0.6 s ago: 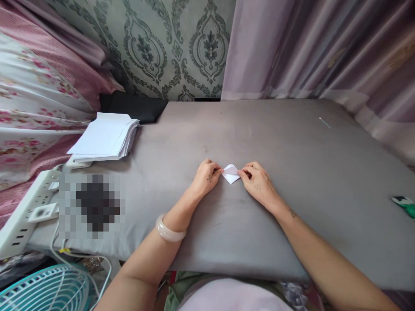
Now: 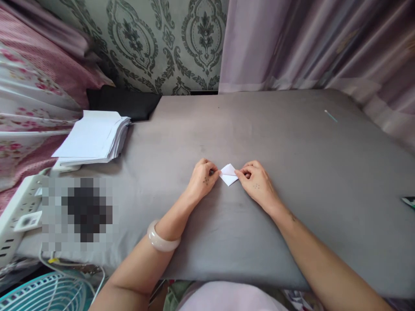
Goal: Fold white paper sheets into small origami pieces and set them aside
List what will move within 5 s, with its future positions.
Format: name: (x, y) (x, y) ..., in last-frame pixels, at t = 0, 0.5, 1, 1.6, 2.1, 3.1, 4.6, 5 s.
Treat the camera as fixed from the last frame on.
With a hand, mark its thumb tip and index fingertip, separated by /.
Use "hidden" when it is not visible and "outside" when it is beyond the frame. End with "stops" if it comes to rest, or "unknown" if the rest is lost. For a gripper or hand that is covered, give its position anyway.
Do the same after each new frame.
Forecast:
left hand: (218, 172)/(218, 174) (217, 172)/(224, 170) (219, 175)/(230, 170) (219, 175)/(229, 171) (216, 175)/(228, 170) (215, 176)/(228, 174) (222, 183)/(223, 183) (222, 184)/(226, 177)
right hand: (236, 171)/(239, 177) (236, 171)/(240, 178) (236, 171)/(239, 177) (244, 171)/(237, 168) (248, 180)/(237, 173) (256, 171)/(242, 164) (231, 184)/(224, 174) (236, 180)/(227, 170)

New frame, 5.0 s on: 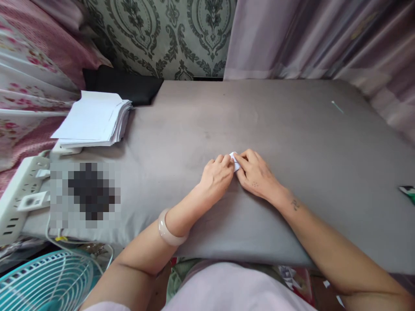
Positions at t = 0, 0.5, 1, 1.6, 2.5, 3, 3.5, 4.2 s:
small folded white paper: (235, 161) (232, 162) (233, 163) (234, 146) (231, 153) (229, 155) stops
left hand: (228, 170)/(232, 164) (223, 158)/(227, 158) (227, 159)/(227, 161) (236, 151)/(232, 151) (229, 154)/(227, 157) (226, 159)/(226, 161) (221, 157)/(220, 160) (220, 155)/(219, 158)
right hand: (243, 167)/(233, 157) (235, 156)/(236, 162) (235, 159)/(229, 153) (237, 151)/(241, 149) (239, 155)/(233, 155) (235, 161)/(231, 161) (235, 156)/(235, 160) (235, 154)/(238, 160)

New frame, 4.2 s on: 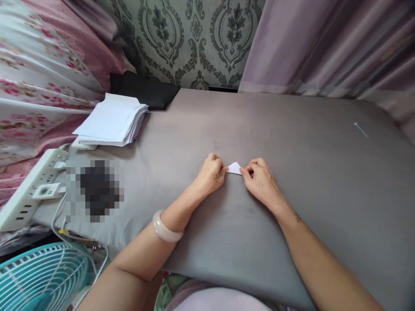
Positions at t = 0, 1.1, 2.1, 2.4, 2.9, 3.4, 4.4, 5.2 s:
left hand: (226, 168)/(225, 171) (227, 168)/(236, 169) (221, 164)/(220, 167) (226, 168)/(225, 169) (230, 168)/(228, 168) (232, 169)/(229, 168) (243, 171)/(238, 172) (239, 166)/(236, 161)
right hand: (242, 169)/(244, 176) (255, 167)/(248, 164) (232, 180)/(228, 170) (236, 182)/(230, 173) (238, 180)/(231, 176) (244, 181)/(238, 181) (241, 172)/(244, 165) (244, 165)/(244, 164)

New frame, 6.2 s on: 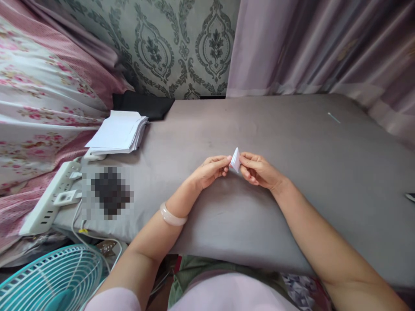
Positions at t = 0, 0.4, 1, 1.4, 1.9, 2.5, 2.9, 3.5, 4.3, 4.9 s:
small folded white paper: (235, 161) (238, 164) (234, 166) (233, 161) (230, 155) (234, 165) (230, 156) (231, 156) (226, 161) (224, 164)
left hand: (233, 158)/(235, 163) (235, 163)/(233, 167) (235, 166)/(231, 167) (234, 164)/(229, 161) (234, 158)/(226, 150) (240, 163)/(235, 163) (232, 157)/(229, 156) (229, 155)/(225, 158) (225, 160)/(220, 158) (219, 169)/(225, 166)
right hand: (239, 157)/(238, 165) (242, 160)/(242, 169) (237, 161)/(237, 170) (233, 161)/(236, 163) (233, 157)/(234, 152) (234, 155)/(235, 160) (233, 158)/(231, 157) (234, 153)/(231, 157) (234, 160)/(229, 158) (226, 170)/(222, 166)

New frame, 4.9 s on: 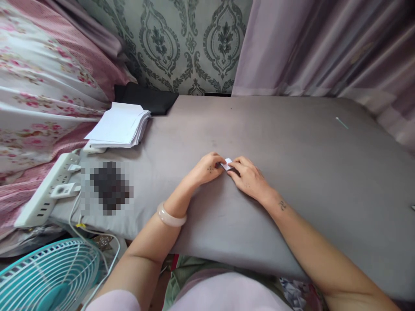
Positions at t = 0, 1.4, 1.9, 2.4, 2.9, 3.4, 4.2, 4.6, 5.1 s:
small folded white paper: (228, 164) (227, 164) (228, 164) (227, 165) (227, 164) (227, 165) (233, 155) (236, 164) (233, 157)
left hand: (222, 169)/(228, 166) (224, 162)/(223, 166) (222, 162)/(222, 165) (223, 162)/(221, 164) (221, 160)/(222, 162) (225, 165)/(223, 164) (232, 157)/(228, 149) (239, 166)/(236, 160) (233, 157)/(231, 156)
right hand: (230, 171)/(226, 167) (231, 164)/(230, 166) (230, 163)/(232, 168) (226, 168)/(234, 167) (229, 165)/(238, 168) (230, 163)/(236, 169) (237, 155)/(235, 155) (237, 159)/(239, 166) (233, 159)/(232, 158)

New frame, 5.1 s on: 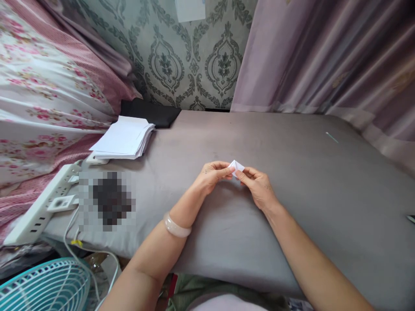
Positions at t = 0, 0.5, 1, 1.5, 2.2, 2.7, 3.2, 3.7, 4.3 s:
small folded white paper: (236, 168) (236, 170) (234, 177) stops
left hand: (236, 169)/(233, 168) (232, 171)/(234, 170) (232, 179)/(231, 183) (229, 178)/(231, 182) (229, 176)/(229, 180) (228, 178)/(227, 177) (227, 179)/(225, 177) (229, 179)/(229, 179) (229, 178)/(229, 178)
right hand: (236, 171)/(234, 170) (239, 173)/(234, 174) (235, 183)/(232, 181) (235, 184)/(234, 182) (237, 176)/(238, 182) (235, 180)/(240, 181) (229, 181)/(239, 179) (232, 180)/(244, 182) (233, 178)/(235, 179)

